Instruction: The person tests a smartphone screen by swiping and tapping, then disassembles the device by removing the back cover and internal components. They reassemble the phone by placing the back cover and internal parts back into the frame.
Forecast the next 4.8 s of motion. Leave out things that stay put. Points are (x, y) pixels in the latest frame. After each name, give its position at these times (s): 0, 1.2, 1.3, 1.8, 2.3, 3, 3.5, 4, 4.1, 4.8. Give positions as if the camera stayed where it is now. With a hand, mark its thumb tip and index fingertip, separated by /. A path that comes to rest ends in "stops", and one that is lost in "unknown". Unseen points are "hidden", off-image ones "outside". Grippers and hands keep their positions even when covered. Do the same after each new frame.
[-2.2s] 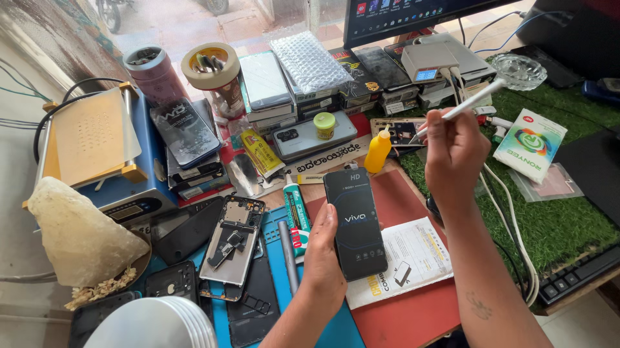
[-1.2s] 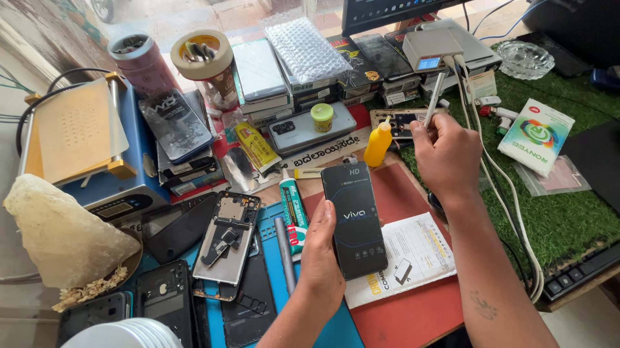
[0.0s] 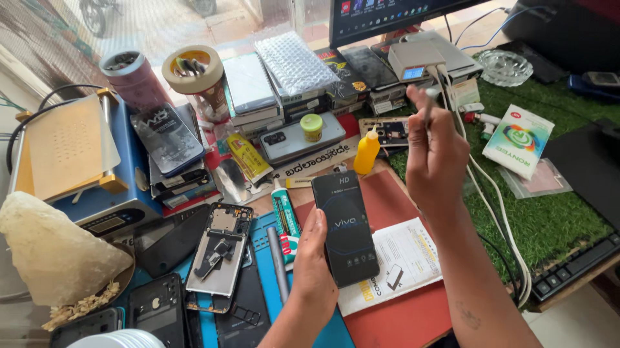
white stylus pen: (428, 111) (433, 114) (433, 113) (434, 110) (442, 110) (447, 112) (411, 132) (406, 135) stops
right hand: (415, 114)/(417, 118) (405, 117)/(405, 116) (407, 116)/(407, 112) (413, 113)/(416, 114) (421, 117)/(472, 83) (442, 116)/(490, 90) (405, 130)/(421, 98) (400, 134)/(416, 104) (400, 135)/(414, 105) (401, 138)/(410, 111)

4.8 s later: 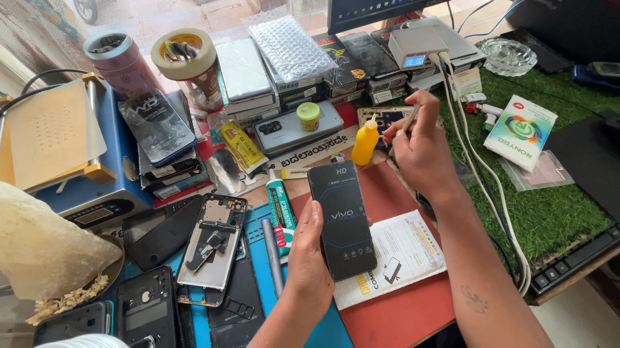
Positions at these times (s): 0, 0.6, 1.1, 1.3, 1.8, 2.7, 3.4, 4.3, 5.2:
white stylus pen: (405, 127) (426, 111) (461, 103) (450, 103) (450, 102) (459, 110) (437, 120) (412, 129) (430, 121)
right hand: (400, 129)/(410, 101) (413, 109)/(420, 104) (459, 91)/(431, 103) (445, 94)/(417, 105) (444, 93)/(417, 104) (481, 104)/(489, 65) (449, 92)/(429, 85) (416, 105)/(399, 107) (433, 100)/(413, 110)

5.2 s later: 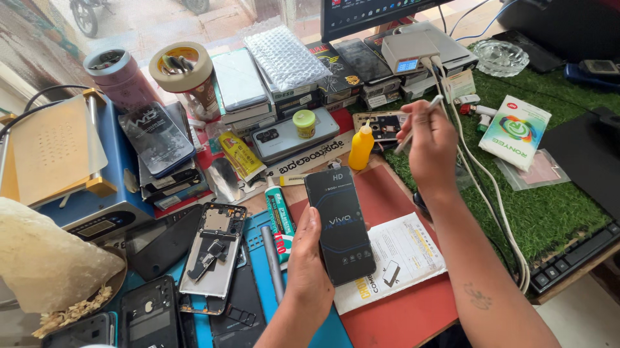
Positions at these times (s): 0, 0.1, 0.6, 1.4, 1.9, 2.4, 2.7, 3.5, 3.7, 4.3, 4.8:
white stylus pen: (418, 125) (424, 123) (389, 128) (380, 171) (377, 177) stops
right hand: (420, 104)/(402, 114) (430, 100)/(412, 108) (389, 138)/(391, 135) (371, 167)/(380, 154) (402, 251)/(406, 241) (372, 275)/(371, 263) (391, 287)/(388, 273) (377, 288)/(365, 265) (371, 290)/(355, 269) (362, 241)/(365, 195) (358, 266)/(371, 201)

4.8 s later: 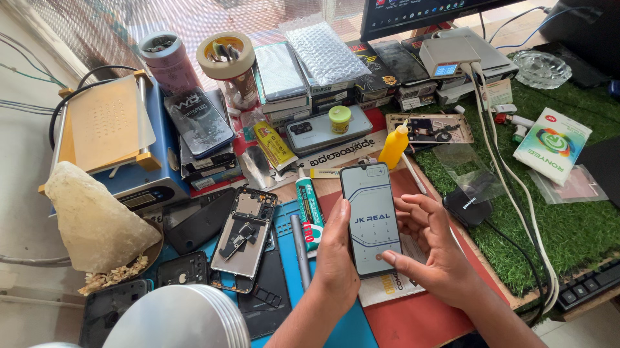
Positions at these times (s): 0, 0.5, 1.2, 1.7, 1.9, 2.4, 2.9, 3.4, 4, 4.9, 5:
right hand: (388, 258)/(405, 197) (396, 251)/(399, 207) (365, 278)/(363, 235) (381, 258)/(390, 226) (382, 261)/(392, 229) (367, 279)/(367, 241) (379, 260)/(390, 231) (376, 274)/(384, 241) (374, 279)/(380, 241) (368, 305)/(369, 255) (368, 305)/(371, 254)

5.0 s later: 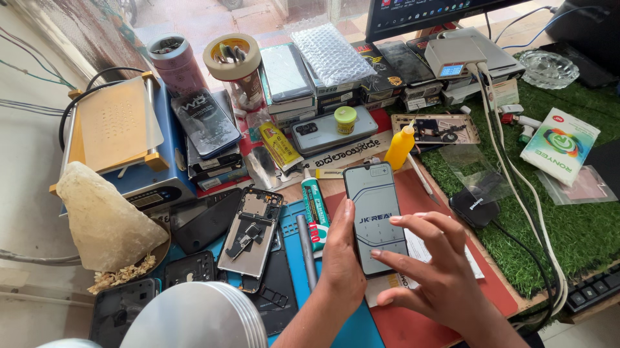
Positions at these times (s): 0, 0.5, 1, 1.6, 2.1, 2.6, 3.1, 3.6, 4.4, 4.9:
right hand: (375, 304)/(378, 254) (387, 278)/(400, 244) (376, 292)/(375, 230) (386, 274)/(396, 225) (380, 295)/(381, 237) (389, 279)/(402, 231) (383, 295)/(391, 241) (379, 315)/(377, 251) (460, 259)/(419, 241) (432, 267)/(403, 252)

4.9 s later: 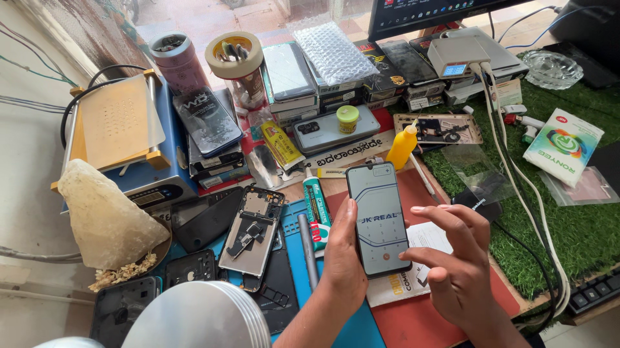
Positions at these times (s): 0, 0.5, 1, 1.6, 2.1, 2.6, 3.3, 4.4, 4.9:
black smartphone with printed screen film: (379, 218) (378, 219) (379, 219) (378, 218) (379, 218) (394, 225) (393, 223) (385, 220) (386, 221)
left hand: (349, 199)/(377, 190) (349, 201)/(377, 191) (348, 201)/(372, 189) (348, 200)/(372, 190) (348, 200)/(375, 189) (364, 204)/(397, 194) (362, 202)/(393, 193) (351, 201)/(384, 190) (355, 200)/(384, 186)
right hand: (433, 267)/(404, 251) (429, 268)/(402, 252) (440, 284)/(405, 264) (441, 276)/(404, 262) (453, 271)/(410, 248) (400, 260)/(427, 214) (414, 260)/(423, 226) (418, 267)/(427, 229) (401, 259)/(417, 222)

